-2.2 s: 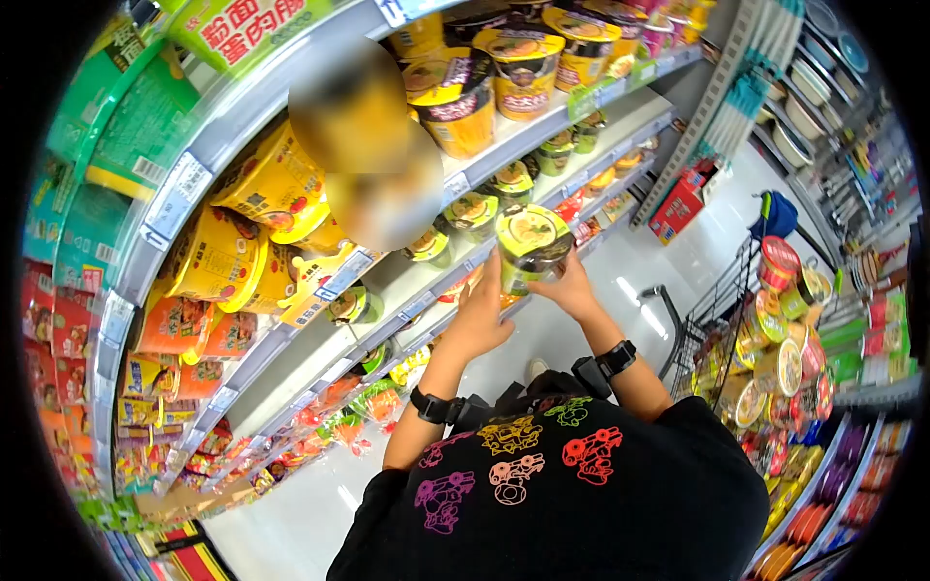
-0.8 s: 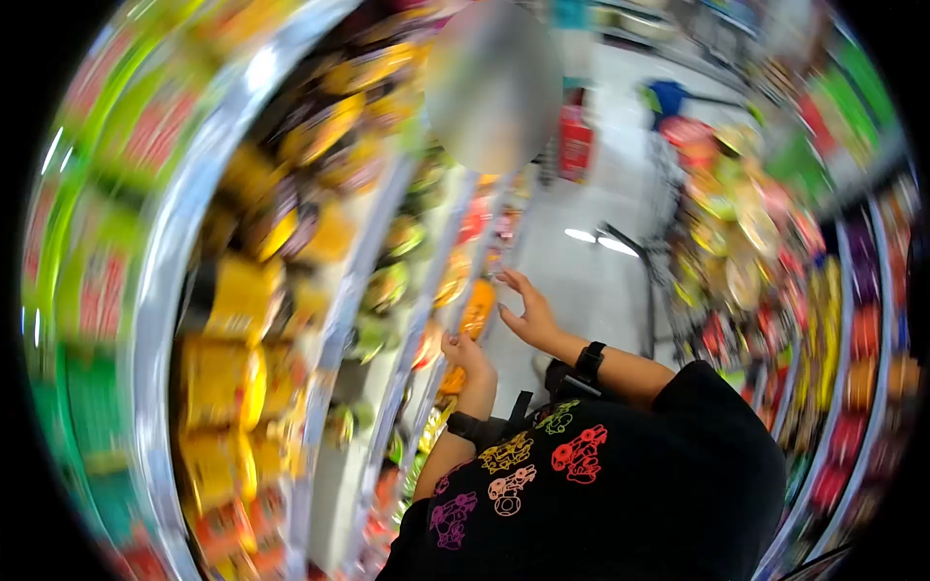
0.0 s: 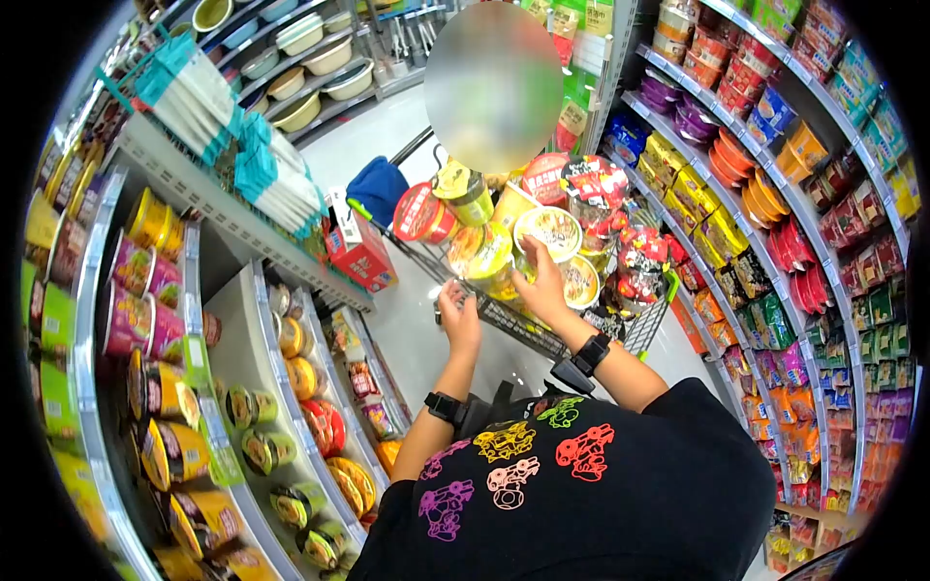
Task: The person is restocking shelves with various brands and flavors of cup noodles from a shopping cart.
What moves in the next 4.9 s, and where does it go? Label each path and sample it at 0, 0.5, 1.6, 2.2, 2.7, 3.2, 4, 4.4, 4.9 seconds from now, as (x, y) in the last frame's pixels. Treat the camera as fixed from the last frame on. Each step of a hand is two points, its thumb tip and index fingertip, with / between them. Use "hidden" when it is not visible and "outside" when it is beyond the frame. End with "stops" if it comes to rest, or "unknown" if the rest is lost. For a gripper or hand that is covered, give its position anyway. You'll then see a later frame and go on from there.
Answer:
green and black noodle cup: (464, 192) (445, 167) (503, 271) (409, 442) outside outside (358, 527) (338, 546) (339, 567)
left hand: (471, 295)/(451, 278) (441, 190)/(422, 160) (480, 268)/(491, 226) (419, 485)/(360, 414) outside outside (383, 539)/(331, 531) (367, 547)/(319, 554) (366, 564)/(318, 575)
right hand: (514, 270)/(528, 238) (448, 202)/(477, 152) (533, 245)/(486, 266) (460, 404)/(417, 380) (401, 549)/(403, 550) (401, 563)/(403, 569) (348, 493)/(373, 506) (322, 517)/(343, 521) (317, 539)/(340, 540)

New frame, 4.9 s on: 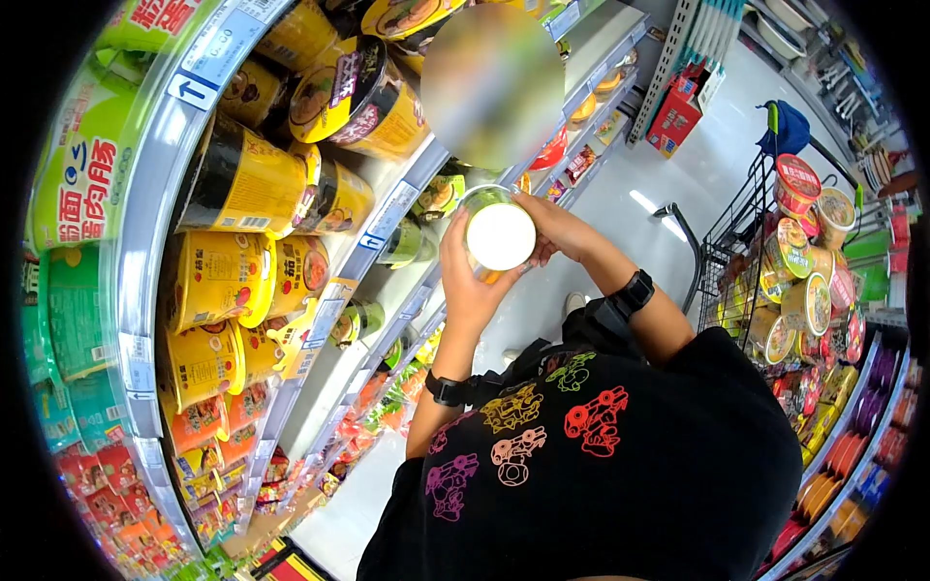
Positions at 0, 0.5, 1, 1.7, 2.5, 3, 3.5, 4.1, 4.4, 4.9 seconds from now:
green and black noodle cup: (498, 234) (500, 173) (469, 179) hidden hidden hidden hidden hidden hidden (458, 186)
green and black noodle cup: (357, 322) (357, 322) (357, 322) (357, 322) (358, 345) (366, 401) (360, 411) (364, 398) (385, 371) (344, 342)
left hand: (518, 264)/(465, 213) (514, 260)/(463, 207) (476, 237)/(423, 207) (394, 347)/(391, 344) (365, 384)/(320, 358) (316, 439)/(328, 384) (308, 440)/(326, 392) (330, 421)/(327, 386) (375, 389)/(364, 362) (377, 366)/(344, 350)
right hand: (517, 191)/(508, 218) (499, 220)/(530, 135) (454, 212)/(460, 145) (422, 314)/(414, 295) (367, 350)/(360, 298) (389, 349)/(389, 380) (388, 360)/(399, 403) (387, 349)/(388, 385) (391, 347)/(398, 347) (354, 357)/(341, 313)

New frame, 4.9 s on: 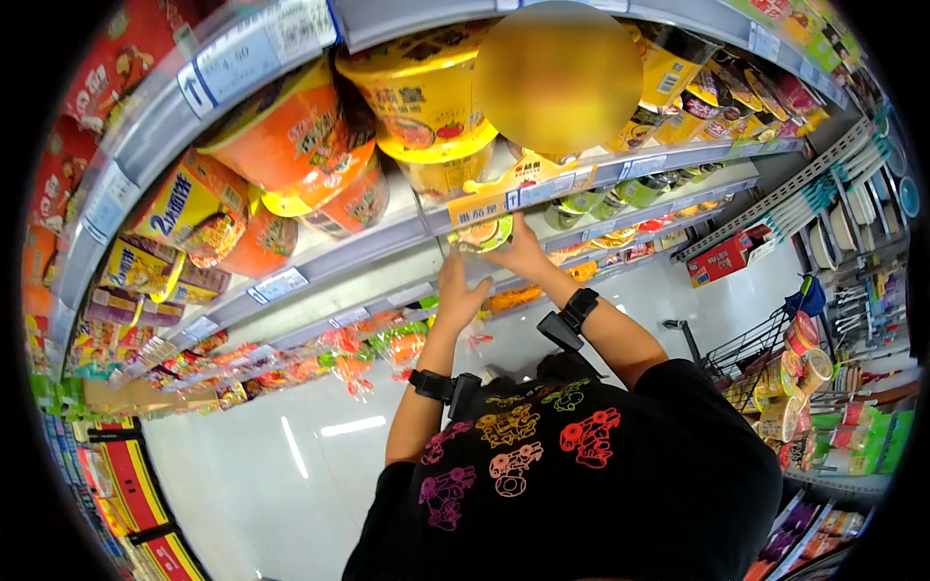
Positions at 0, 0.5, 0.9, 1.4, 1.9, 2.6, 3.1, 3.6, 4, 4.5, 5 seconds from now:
green and black noodle cup: (562, 214) (562, 214) (562, 214) (562, 214) (562, 214) (562, 214) (562, 214) (562, 214) (578, 204) (619, 215) (765, 384)
green and black noodle cup: (599, 200) (599, 200) (599, 200) (621, 186) (641, 196) (742, 462) (722, 469) stops
left hand: (487, 282)/(457, 246) (492, 284)/(455, 254) (542, 286)/(520, 273) (652, 212)/(628, 179) (672, 256)/(653, 211) (745, 459)/(760, 445) (733, 464)/(732, 450) (674, 305)/(670, 295) (580, 228)/(558, 193) (624, 260)/(609, 213) (759, 394)/(780, 364)
right hand: (482, 254)/(501, 208) (483, 256)/(504, 209) (578, 271)/(581, 246) (666, 206)/(689, 172) (673, 228)/(704, 208) (750, 460)/(761, 481) (731, 468)/(746, 485) (707, 325)/(718, 308) (596, 217)/(620, 177) (631, 252)/(658, 217) (766, 402)/(773, 406)

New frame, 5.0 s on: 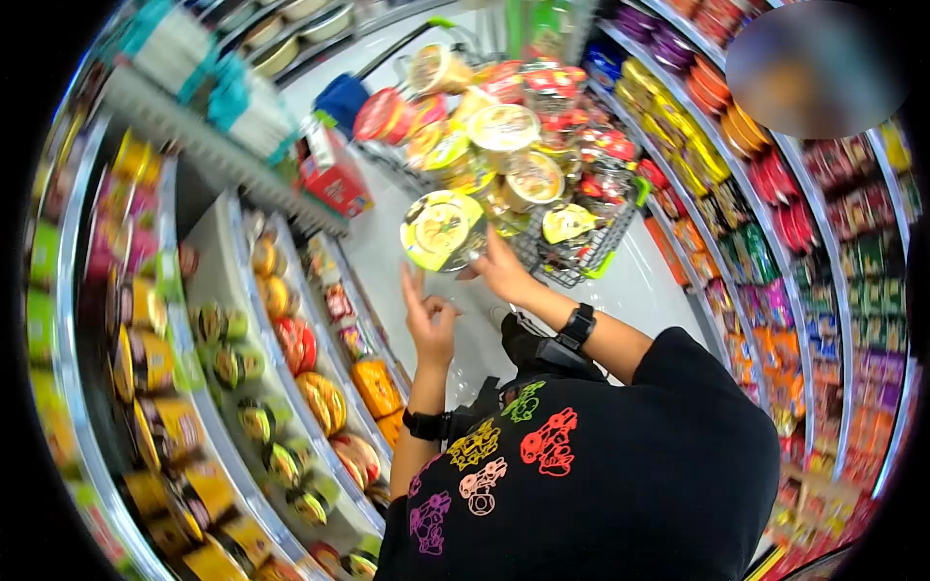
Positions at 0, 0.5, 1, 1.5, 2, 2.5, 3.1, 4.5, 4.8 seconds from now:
green and black noodle cup: (443, 232) (572, 209) (549, 181) stops
green and black noodle cup: (288, 517) (288, 517) (288, 517) (309, 528) (308, 534) (295, 481) (517, 164) hidden hidden
green and black noodle cup: (314, 498) (314, 498) (314, 498) (314, 498) (314, 498) (314, 498) (314, 498) (314, 498) (275, 524)
left hand: (449, 306)/(402, 265) (563, 238)/(545, 197) (441, 333)/(413, 310) (338, 520)/(325, 525) (336, 523)/(322, 524) (326, 502)/(296, 501) (512, 229)/(484, 175) (311, 492)/(308, 496) (295, 486)/(296, 482)
right hand: (464, 259)/(474, 219) (588, 221)/(603, 203) (419, 308)/(399, 295) (315, 496)/(310, 475) (319, 516)/(291, 497) (311, 462)/(293, 446) (526, 173)/(521, 154) (301, 462)/(287, 449) (285, 462)/(287, 454)

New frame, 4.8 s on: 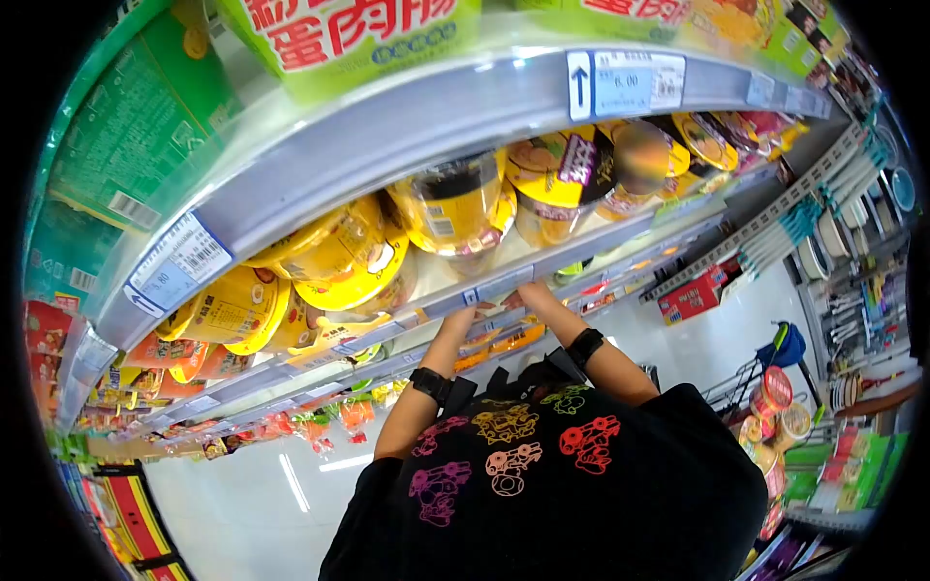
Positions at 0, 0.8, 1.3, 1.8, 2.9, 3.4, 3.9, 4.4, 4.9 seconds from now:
green and black noodle cup: (491, 302) (585, 362) (746, 504) (702, 561) (691, 548) stops
green and black noodle cup: (565, 260) (565, 260) (565, 260) (565, 260) (565, 260) (565, 260) (563, 269) (575, 317) (657, 426)
left hand: (479, 285)/(475, 278) (564, 389)/(564, 343) (721, 508)/(745, 481) (705, 557)/(710, 547) (607, 418)/(615, 380) (551, 309)/(531, 278) (549, 253)/(542, 249) (558, 342)/(548, 296) (626, 437)/(646, 397)
right hand: (506, 275)/(506, 271) (592, 382)/(618, 356) (745, 518)/(757, 517) (704, 570)/(701, 567) (612, 445)/(624, 442) (580, 338)/(594, 304) (578, 258)/(583, 247) (591, 336)/(615, 310) (668, 451)/(694, 440)

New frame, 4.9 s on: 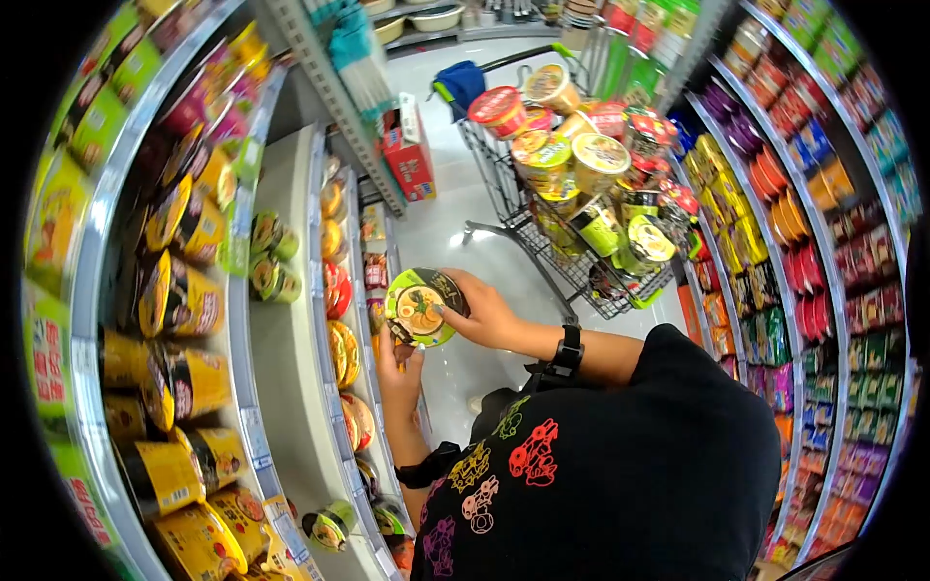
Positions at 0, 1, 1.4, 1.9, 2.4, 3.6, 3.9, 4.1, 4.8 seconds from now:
green and black noodle cup: (424, 308) (670, 203) stops
green and black noodle cup: (273, 280) (273, 280) (273, 280) (273, 280) (273, 280) (373, 259) (468, 159) (536, 113) (529, 90)
left hand: (421, 349)/(387, 317) (663, 223)/(647, 194) (596, 240)/(574, 214) (388, 322)/(362, 309) (275, 300)/(270, 307) (375, 300)/(347, 281) (453, 202)/(429, 175) (515, 150)/(499, 121) (485, 151)/(462, 133)
right hand: (445, 308)/(445, 270) (695, 204)/(701, 185) (648, 214)/(649, 193) (422, 323)/(412, 305) (302, 275)/(301, 260) (385, 260)/(387, 227) (481, 165)/(492, 141) (547, 124)/(560, 109) (544, 108)/(551, 89)

